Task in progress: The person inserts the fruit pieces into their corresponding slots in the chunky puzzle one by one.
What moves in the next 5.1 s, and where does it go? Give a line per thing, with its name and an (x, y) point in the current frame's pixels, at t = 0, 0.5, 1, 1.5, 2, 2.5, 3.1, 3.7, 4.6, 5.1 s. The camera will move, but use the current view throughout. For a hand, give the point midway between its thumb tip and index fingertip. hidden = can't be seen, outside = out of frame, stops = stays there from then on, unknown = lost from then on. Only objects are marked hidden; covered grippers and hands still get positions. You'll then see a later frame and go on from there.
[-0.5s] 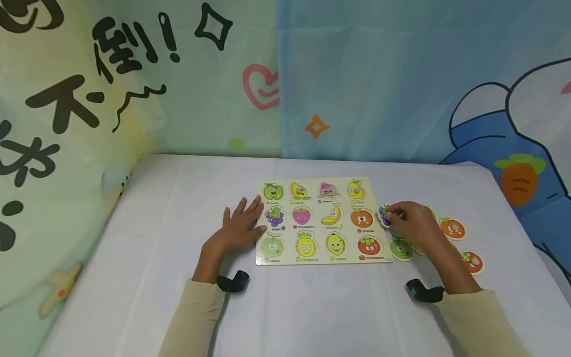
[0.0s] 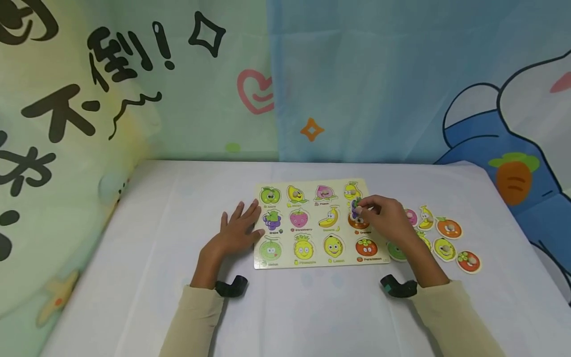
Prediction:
purple grape puzzle piece: (356, 209) (332, 211) (306, 211) (284, 215) (272, 219) stops
right hand: (367, 207) (343, 210) (317, 211) (296, 213) (286, 215) (284, 216) (282, 216) (282, 216) (331, 206) (377, 199)

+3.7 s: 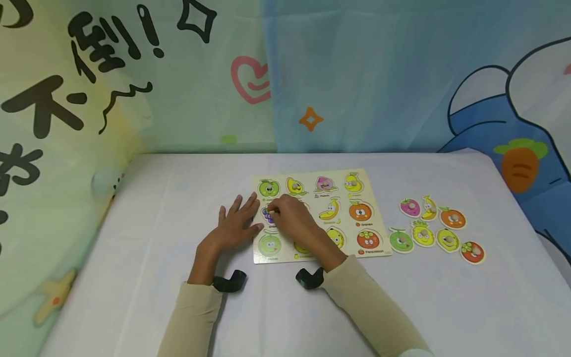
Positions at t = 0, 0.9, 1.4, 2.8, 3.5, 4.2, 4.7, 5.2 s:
pink strawberry puzzle piece: (410, 207) (410, 207) hidden (408, 209) (380, 197) (322, 202) (300, 208) (299, 211)
right hand: (282, 210) (332, 199) (379, 191) (414, 204) (387, 192) (333, 199) (314, 204) (311, 207)

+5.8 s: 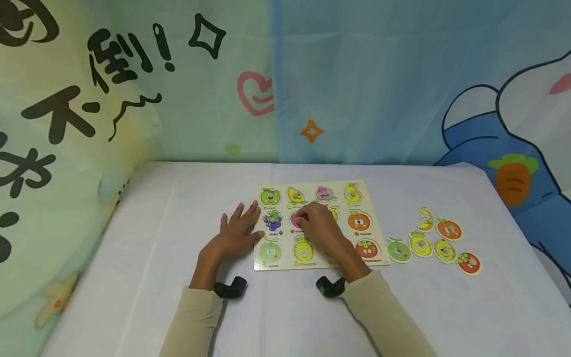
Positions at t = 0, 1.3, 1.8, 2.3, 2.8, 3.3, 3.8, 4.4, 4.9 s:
yellow banana puzzle piece: (427, 220) (427, 220) (427, 220) (427, 220) (427, 220) (426, 219) (422, 219) (403, 212) (385, 210)
right hand: (307, 217) (320, 216) (358, 208) (399, 205) (438, 214) (438, 219) (431, 217) (410, 213) (392, 211)

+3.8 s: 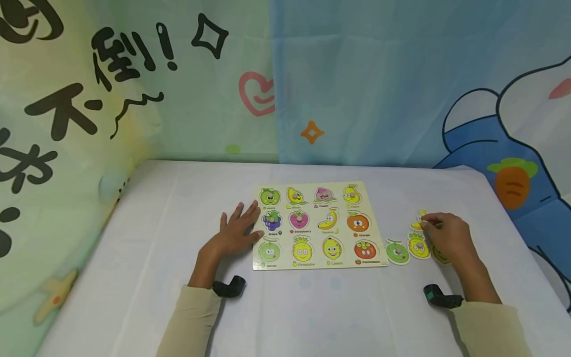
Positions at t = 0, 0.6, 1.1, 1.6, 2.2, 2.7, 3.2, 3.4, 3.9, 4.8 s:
yellow banana puzzle piece: (421, 221) (402, 214) (384, 211) (360, 210) (334, 218) (330, 221) stops
right hand: (430, 220) (409, 215) (391, 212) (368, 211) (342, 218) (339, 220) (339, 219) (339, 219) (345, 219) (414, 213)

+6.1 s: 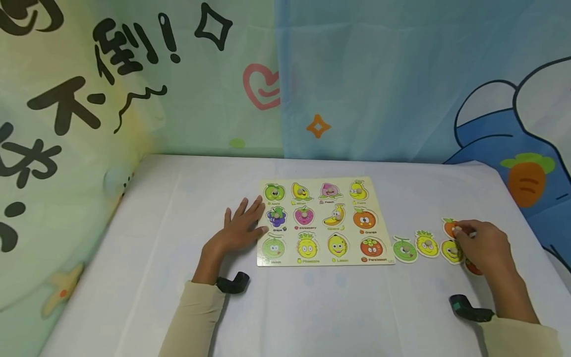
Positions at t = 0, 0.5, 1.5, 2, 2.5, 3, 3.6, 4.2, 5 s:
orange fruit puzzle piece: (454, 229) (450, 226) (399, 215) (377, 214) (364, 216) stops
right hand: (463, 226) (462, 224) (409, 213) (385, 213) (374, 214) (373, 214) (372, 216) (377, 222) (407, 240)

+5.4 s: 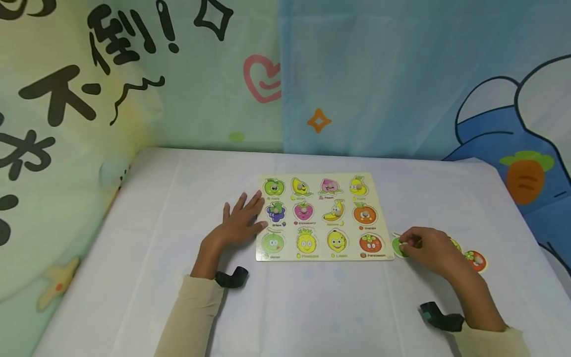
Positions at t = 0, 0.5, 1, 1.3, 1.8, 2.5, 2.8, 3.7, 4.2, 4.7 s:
green melon puzzle piece: (402, 246) (395, 228) (349, 214) (340, 214) (316, 217) (284, 233) (275, 240) stops
right hand: (407, 243) (402, 226) (360, 213) (350, 214) (327, 218) (295, 232) (287, 238) (284, 237) (288, 234) (317, 223)

